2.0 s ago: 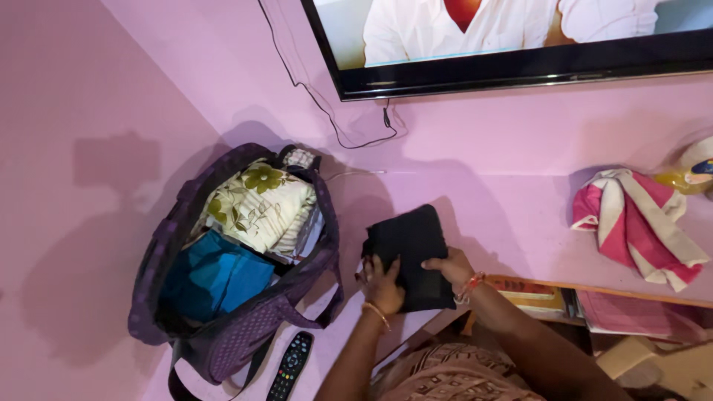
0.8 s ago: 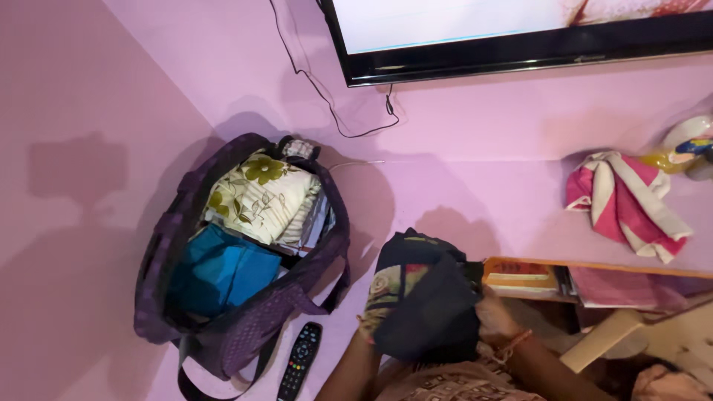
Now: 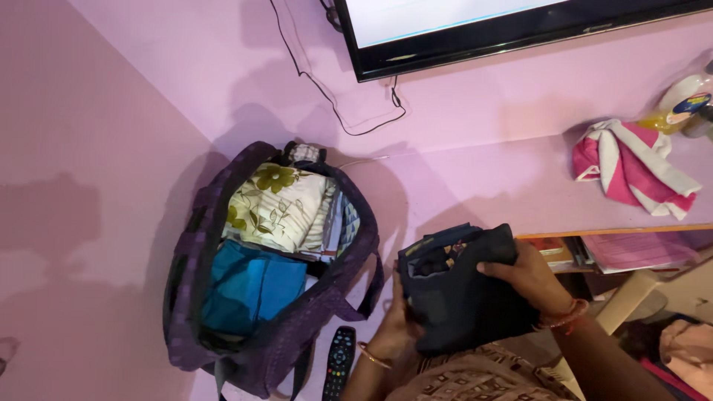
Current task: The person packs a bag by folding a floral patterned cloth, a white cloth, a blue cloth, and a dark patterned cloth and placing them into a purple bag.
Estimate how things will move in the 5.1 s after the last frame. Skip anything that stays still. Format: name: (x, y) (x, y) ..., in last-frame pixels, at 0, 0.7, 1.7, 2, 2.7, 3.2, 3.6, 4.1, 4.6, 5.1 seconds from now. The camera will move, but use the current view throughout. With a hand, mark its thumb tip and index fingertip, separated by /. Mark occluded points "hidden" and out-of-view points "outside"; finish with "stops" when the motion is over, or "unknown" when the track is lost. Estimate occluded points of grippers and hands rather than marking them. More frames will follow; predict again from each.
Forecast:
folded dark patterned cloth: (462, 290) (451, 299) (455, 295) (453, 298) (458, 300) (451, 297) (448, 301) (431, 301) (316, 257) (252, 308)
left hand: (424, 331)/(403, 265) (431, 327)/(388, 265) (438, 332)/(418, 300) (426, 325)/(403, 288) (428, 337)/(429, 298) (438, 339)/(404, 283) (427, 333)/(409, 304) (403, 353)/(385, 319) (267, 325)/(238, 281) (236, 277)/(234, 236)
right hand: (482, 270)/(481, 258) (483, 304)/(480, 276) (491, 300)/(485, 265) (489, 309)/(477, 270) (488, 312)/(475, 270) (484, 305)/(475, 266) (481, 310)/(468, 268) (480, 290)/(458, 258) (368, 263)/(353, 235) (286, 293)/(276, 270)

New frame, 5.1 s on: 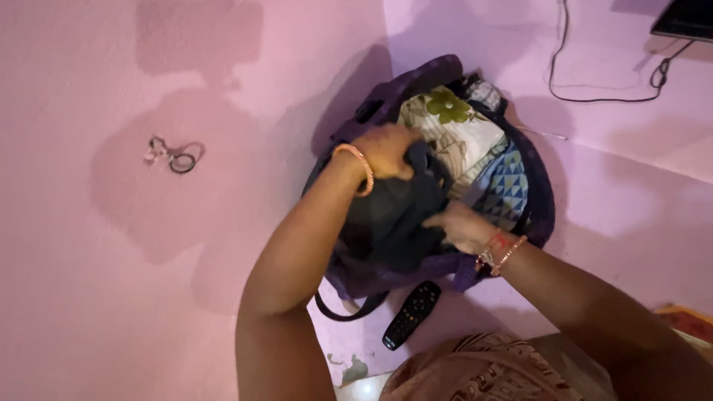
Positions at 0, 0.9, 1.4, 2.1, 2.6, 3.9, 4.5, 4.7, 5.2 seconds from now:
folded dark patterned cloth: (396, 212) (385, 207) (388, 188) (373, 187) (374, 175) (368, 188) (374, 191) (365, 192) (348, 191)
left hand: (405, 175)/(423, 137) (368, 169)/(373, 157) (406, 222)/(397, 169) (345, 199)/(357, 163) (351, 189)/(357, 147) (355, 210)/(343, 218) (372, 190)/(346, 166) (355, 212)/(336, 204) (340, 215)/(327, 180)
right hand: (429, 217)/(427, 191) (410, 228)/(418, 188) (406, 233)/(409, 196) (452, 253)/(447, 222) (457, 252)/(447, 224) (554, 332)/(552, 314) (553, 335)/(546, 319) (547, 335)/(541, 318) (548, 333)/(539, 314)

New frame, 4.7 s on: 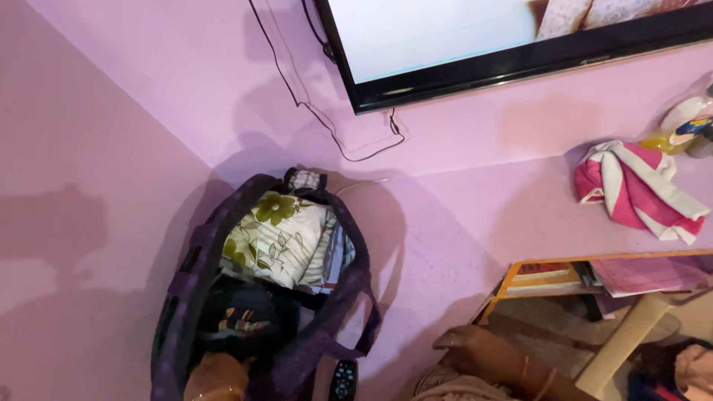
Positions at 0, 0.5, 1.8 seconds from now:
left hand: (243, 352)/(220, 357) (234, 362)/(206, 332) (256, 344)/(220, 306)

